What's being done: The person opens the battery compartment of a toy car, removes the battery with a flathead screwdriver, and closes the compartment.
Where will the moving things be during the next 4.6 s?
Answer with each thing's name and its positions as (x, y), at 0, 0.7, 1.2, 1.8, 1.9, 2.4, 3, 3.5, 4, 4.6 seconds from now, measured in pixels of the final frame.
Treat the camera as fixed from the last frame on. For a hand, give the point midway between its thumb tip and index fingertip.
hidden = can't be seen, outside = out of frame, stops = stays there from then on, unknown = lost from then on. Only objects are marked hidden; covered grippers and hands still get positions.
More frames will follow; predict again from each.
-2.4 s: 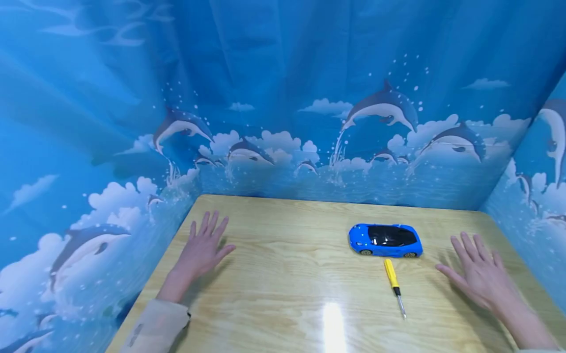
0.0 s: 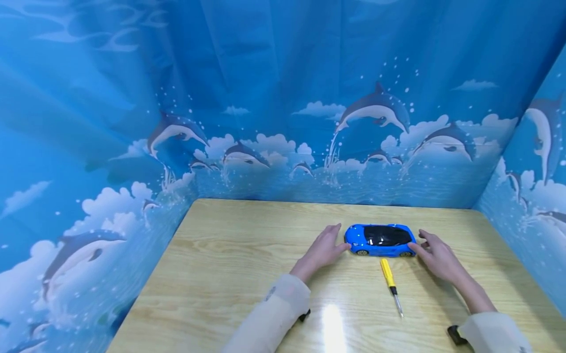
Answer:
blue toy car: (380, 239) (380, 240) (374, 239) (362, 238) (359, 238) (346, 237) (334, 237) (328, 237) (319, 237) (317, 238)
left hand: (345, 233) (352, 238) (346, 236) (335, 234) (332, 234) (321, 234) (309, 234) (302, 235) (294, 235) (291, 237)
right hand: (414, 237) (406, 240) (399, 240) (387, 239) (384, 240) (371, 240) (358, 240) (352, 241) (344, 241) (342, 243)

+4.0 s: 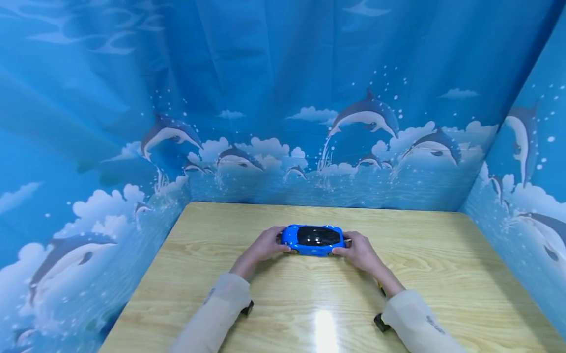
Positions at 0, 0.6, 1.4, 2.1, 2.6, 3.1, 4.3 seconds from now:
blue toy car: (312, 239) (310, 241) (310, 250) (309, 259) (308, 266) (307, 272) (307, 282)
left hand: (288, 238) (285, 239) (283, 247) (282, 257) (281, 263) (280, 270) (278, 282)
right hand: (336, 243) (335, 244) (334, 250) (335, 260) (334, 268) (334, 274) (335, 286)

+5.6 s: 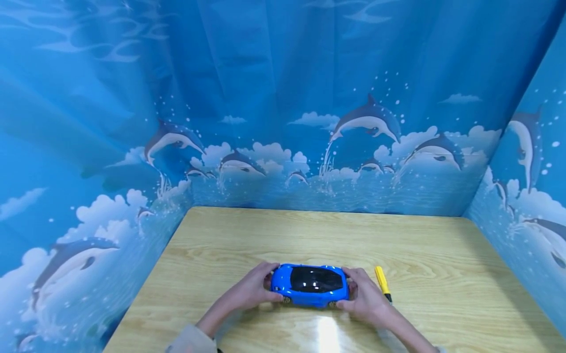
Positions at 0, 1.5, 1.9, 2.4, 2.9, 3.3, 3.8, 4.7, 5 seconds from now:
blue toy car: (310, 284) (317, 249) (318, 249) (319, 248) (319, 247) (319, 245) stops
left hand: (281, 282) (285, 242) (285, 238) (287, 239) (288, 243) (287, 241) stops
right hand: (338, 286) (349, 249) stops

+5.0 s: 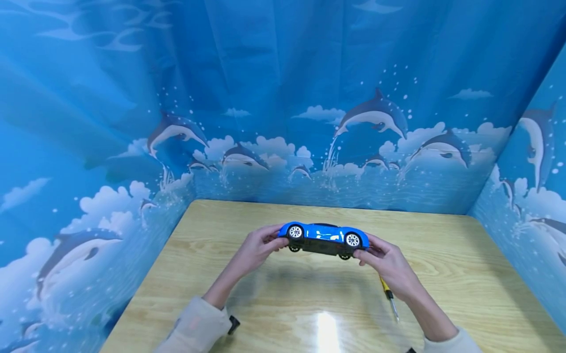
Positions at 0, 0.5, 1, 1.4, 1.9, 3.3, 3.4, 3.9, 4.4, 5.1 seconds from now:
blue toy car: (324, 239) (325, 240) (325, 240) (325, 241) (324, 242) (322, 244) (322, 244) (323, 245) (321, 249) (319, 253)
left hand: (289, 234) (291, 232) (292, 231) (291, 229) (289, 226) (289, 229) (289, 230) (289, 236) (290, 246) (290, 249)
right hand: (354, 243) (354, 245) (355, 245) (355, 243) (355, 243) (359, 242) (359, 242) (359, 249) (358, 251) (355, 256)

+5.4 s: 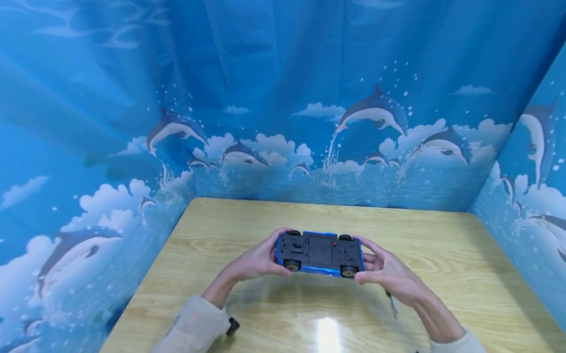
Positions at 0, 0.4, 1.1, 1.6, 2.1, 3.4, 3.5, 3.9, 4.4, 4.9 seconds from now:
blue toy car: (319, 253) (319, 253) (317, 253) (320, 252) (320, 257) (322, 268) (322, 268) (323, 271) (321, 267) (318, 261)
black battery cover: (320, 250) (320, 250) (319, 250) (321, 249) (321, 252) (328, 254) (328, 254) (328, 256) (330, 256) (333, 252)
left hand: (292, 252) (293, 251) (293, 251) (293, 249) (296, 252) (303, 258) (304, 258) (306, 262) (304, 260) (302, 254)
right hand: (356, 255) (356, 256) (355, 256) (354, 234) (324, 242) (315, 256) (316, 257) (317, 259) (318, 261) (316, 254)

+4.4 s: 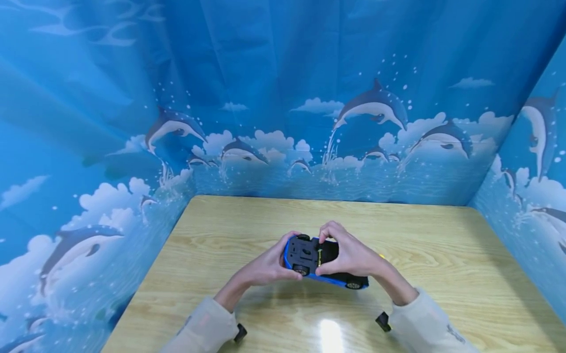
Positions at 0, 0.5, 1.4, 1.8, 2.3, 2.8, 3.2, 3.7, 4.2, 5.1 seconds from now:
blue toy car: (320, 263) (317, 257) (319, 257) (322, 258) (314, 251) (313, 253) (312, 254) stops
black battery cover: (329, 252) (332, 248) (338, 251) (340, 233) (359, 221) (359, 227) (356, 231) (352, 231) (347, 232) (344, 234)
left hand: (303, 256) (302, 250) (301, 251) (298, 251) (290, 248) (288, 249) (287, 250) stops
right hand: (317, 257) (316, 250) (325, 249) (336, 234) (356, 222) (355, 228) (354, 233) (349, 232) (346, 235) (344, 235)

